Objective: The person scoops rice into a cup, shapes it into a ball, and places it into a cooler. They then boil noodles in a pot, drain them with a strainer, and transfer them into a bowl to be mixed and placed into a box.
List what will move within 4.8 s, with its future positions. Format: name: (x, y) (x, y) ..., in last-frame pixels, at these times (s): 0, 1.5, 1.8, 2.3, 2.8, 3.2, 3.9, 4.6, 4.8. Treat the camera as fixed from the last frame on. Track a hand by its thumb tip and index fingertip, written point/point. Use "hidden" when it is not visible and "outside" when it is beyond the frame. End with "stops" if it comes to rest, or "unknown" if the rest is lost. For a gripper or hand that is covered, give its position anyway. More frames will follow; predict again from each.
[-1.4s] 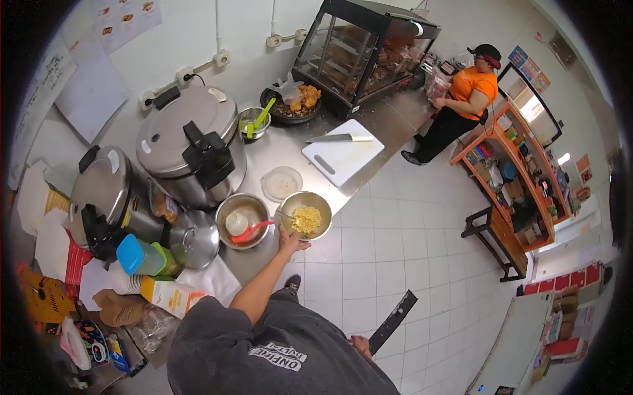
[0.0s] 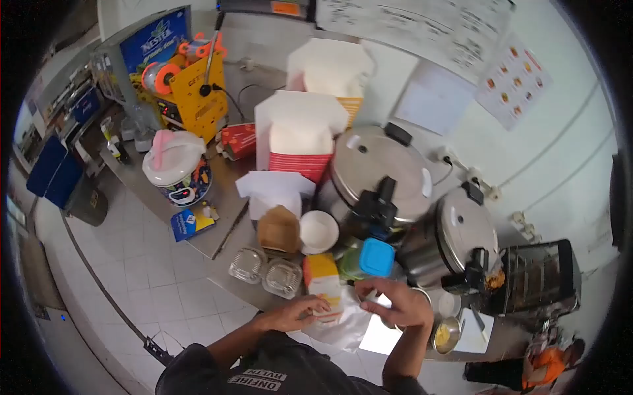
steel mixing bowl: (446, 336) (446, 336) (446, 336) (446, 336) (446, 336) (446, 336) (457, 346) (485, 346) (482, 346)
orange and white takeaway box: (331, 75) (341, 51) (449, 87) (412, 385) outside outside (504, 345) (507, 341) (507, 341)
yellow noodles: (442, 337) (442, 337) (442, 337) (442, 337) (442, 337) (442, 337) (456, 346) (481, 349) (477, 351)
metal spoon: (440, 328) (440, 328) (440, 328) (440, 328) (440, 328) (440, 328) (452, 339) (492, 337) (489, 335)
left hand: (316, 316)/(328, 307) (309, 86)/(311, 89) (328, 56)/(330, 64) (378, 365)/(378, 356) outside (430, 346)/(418, 344) (447, 357)/(439, 348) (475, 349)/(474, 341) (472, 349)/(471, 341)
right hand: (363, 305)/(361, 285) (332, 37)/(336, 40) (479, 92)/(471, 88) (379, 383)/(388, 375) outside outside (496, 346)/(495, 347) (489, 341)/(490, 339) (486, 336)/(489, 332)

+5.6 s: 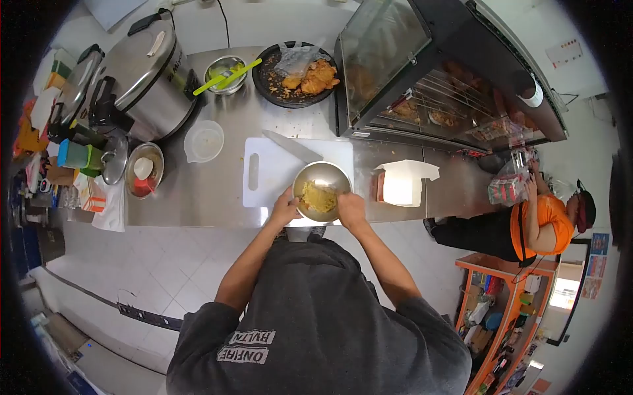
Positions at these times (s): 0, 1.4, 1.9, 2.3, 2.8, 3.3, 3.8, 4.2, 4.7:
metal spoon: (332, 197) (339, 189) (341, 193) (337, 178) (343, 186) (333, 189) (336, 185) (340, 196) (337, 189)
left hand: (298, 197)/(297, 183) (299, 186)/(299, 179) (298, 186)/(297, 177) (299, 193)/(298, 182) (298, 190)/(298, 184) (298, 177)/(299, 177) (296, 191)/(295, 186) (299, 194)/(297, 188) (301, 199)/(292, 186)
right hand: (341, 198)/(341, 198) (350, 189)/(349, 186) (350, 203)/(352, 202) (348, 181)/(346, 181) (355, 188)/(355, 187) (345, 189)/(347, 191) (346, 186)/(347, 185) (352, 196)/(350, 194) (347, 189)/(347, 188)

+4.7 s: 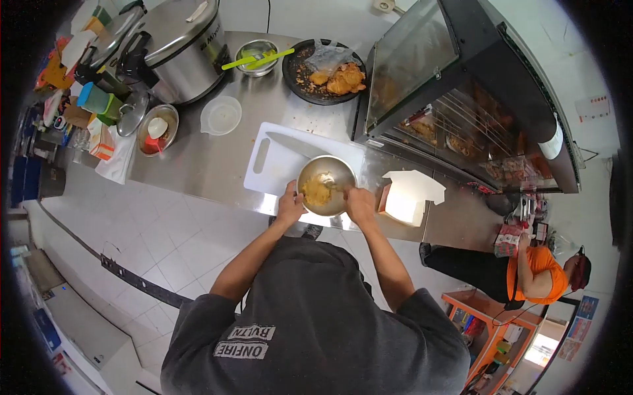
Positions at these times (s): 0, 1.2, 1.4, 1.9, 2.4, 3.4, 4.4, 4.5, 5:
right hand: (348, 192)/(349, 192) (346, 191)/(347, 190) (340, 189)/(340, 187) (350, 190)/(350, 190) (347, 199)/(345, 197) (342, 184)/(341, 183) (344, 202)/(341, 201) (349, 195)/(348, 192) (360, 204)/(362, 201)

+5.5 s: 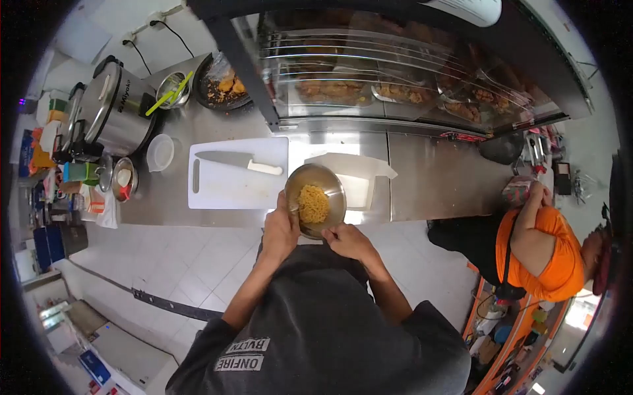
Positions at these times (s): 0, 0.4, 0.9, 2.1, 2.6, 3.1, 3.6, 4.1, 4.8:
steel mixing bowl: (315, 200) (332, 201) (323, 199) (165, 209) (144, 194) stops
yellow noodles: (314, 203) (343, 194) (351, 182) (333, 187) (337, 184) (353, 184) stops
metal spoon: (318, 230) (334, 208) (348, 201) hidden hidden hidden hidden hidden hidden
clear plastic glove: (218, 67) (218, 67) (218, 67) (218, 67) (218, 67) (218, 67) (224, 56) (224, 82) (273, 162)
left hand: (292, 212)/(283, 189) (318, 215)/(302, 191) (309, 215)/(291, 191) (171, 224)/(171, 220) (172, 214)/(176, 214) (236, 177)/(241, 177) (212, 76)/(213, 68) (221, 109)/(223, 103) (283, 192)/(283, 185)
right hand: (325, 227)/(329, 234) (346, 210)/(351, 216) (361, 205)/(362, 210) (246, 207)/(257, 198) (367, 198)/(377, 197) (392, 189)/(396, 196) (360, 276)/(364, 285) (213, 176)/(212, 159) (273, 202)/(270, 192)

